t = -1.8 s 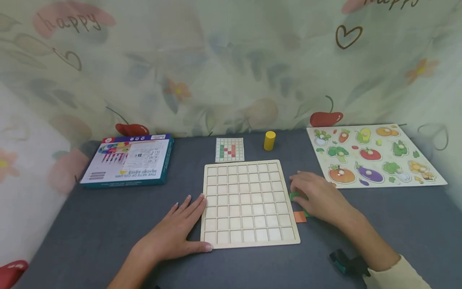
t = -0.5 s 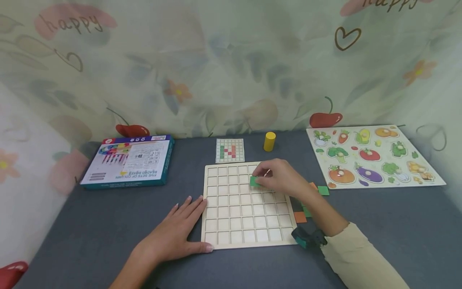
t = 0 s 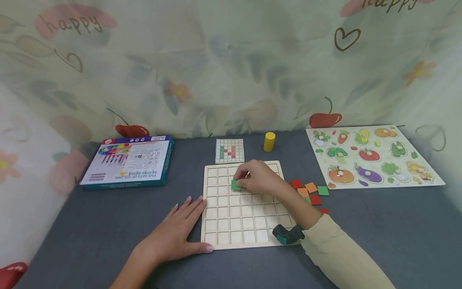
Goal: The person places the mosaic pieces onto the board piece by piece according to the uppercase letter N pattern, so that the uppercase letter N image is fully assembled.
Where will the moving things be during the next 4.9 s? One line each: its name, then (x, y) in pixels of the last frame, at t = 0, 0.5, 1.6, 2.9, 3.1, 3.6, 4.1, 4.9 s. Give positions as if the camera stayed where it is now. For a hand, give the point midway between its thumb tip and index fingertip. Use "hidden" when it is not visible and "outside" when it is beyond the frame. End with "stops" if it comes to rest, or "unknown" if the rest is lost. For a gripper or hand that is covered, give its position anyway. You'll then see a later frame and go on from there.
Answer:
green square tile: (236, 185) (225, 187) (222, 191) stops
green square tile: (323, 191) (323, 191) (323, 191) (323, 191) (323, 190) (325, 192) (325, 192) (307, 194)
right hand: (236, 182) (227, 183) (225, 194) (316, 188) (319, 188) (321, 190) (322, 187) (306, 188)

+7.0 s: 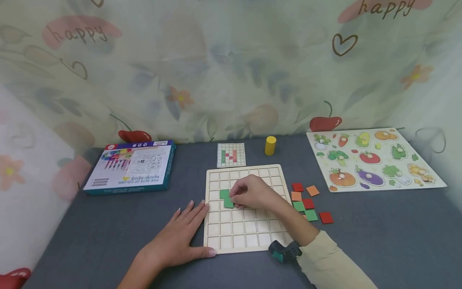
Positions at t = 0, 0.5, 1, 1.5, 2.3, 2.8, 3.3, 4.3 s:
green square tile: (299, 206) (299, 206) (299, 206) (299, 206) (299, 206) (299, 207) (300, 208) (288, 208)
right hand: (231, 198) (227, 201) (225, 204) (235, 207) (298, 204) (297, 204) (297, 205) (287, 202)

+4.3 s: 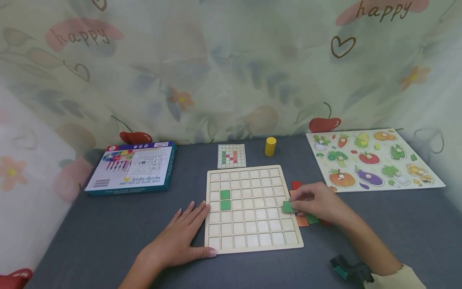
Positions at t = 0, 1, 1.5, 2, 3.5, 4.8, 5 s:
green square tile: (289, 207) (256, 209) (239, 211) (227, 214) stops
right hand: (287, 202) (258, 204) (241, 207) (229, 209) (270, 212) (310, 218) (310, 218)

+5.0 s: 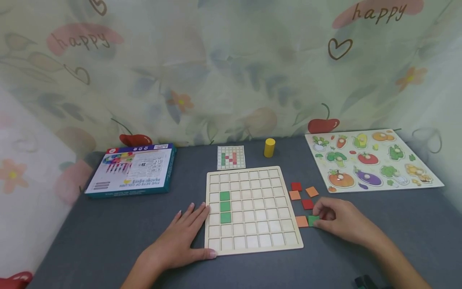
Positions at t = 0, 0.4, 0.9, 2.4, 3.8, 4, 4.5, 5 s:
green square tile: (313, 221) (314, 221) (306, 221) (243, 231) (226, 231) stops
right hand: (310, 218) (311, 218) (303, 216) (244, 225) (228, 224) (228, 224) (231, 229) (274, 199)

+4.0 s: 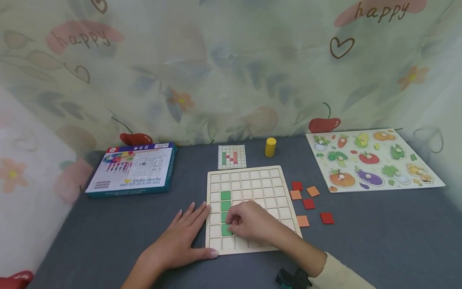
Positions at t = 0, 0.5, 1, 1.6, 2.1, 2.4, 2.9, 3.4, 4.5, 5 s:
red square tile: (297, 185) (297, 185) (297, 185) (297, 185) (296, 187) (296, 190) (295, 188) (288, 190) (256, 198) (244, 201)
right hand: (229, 224) (232, 229) (275, 198) (298, 185) (297, 187) (297, 187) (295, 185) (289, 186) (258, 196) (245, 198)

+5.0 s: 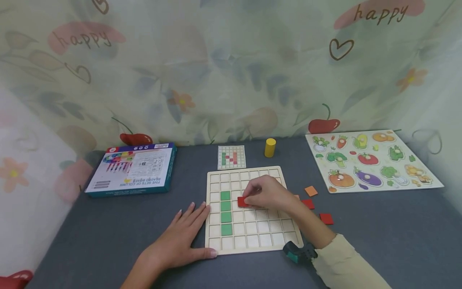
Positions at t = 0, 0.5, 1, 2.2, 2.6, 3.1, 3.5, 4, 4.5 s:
red square tile: (309, 205) (309, 205) (309, 205) (309, 205) (309, 204) (309, 206) (308, 205) (294, 202) (270, 203)
right hand: (245, 198) (239, 201) (238, 202) (304, 202) (305, 203) (307, 202) (305, 201) (291, 198) (271, 199)

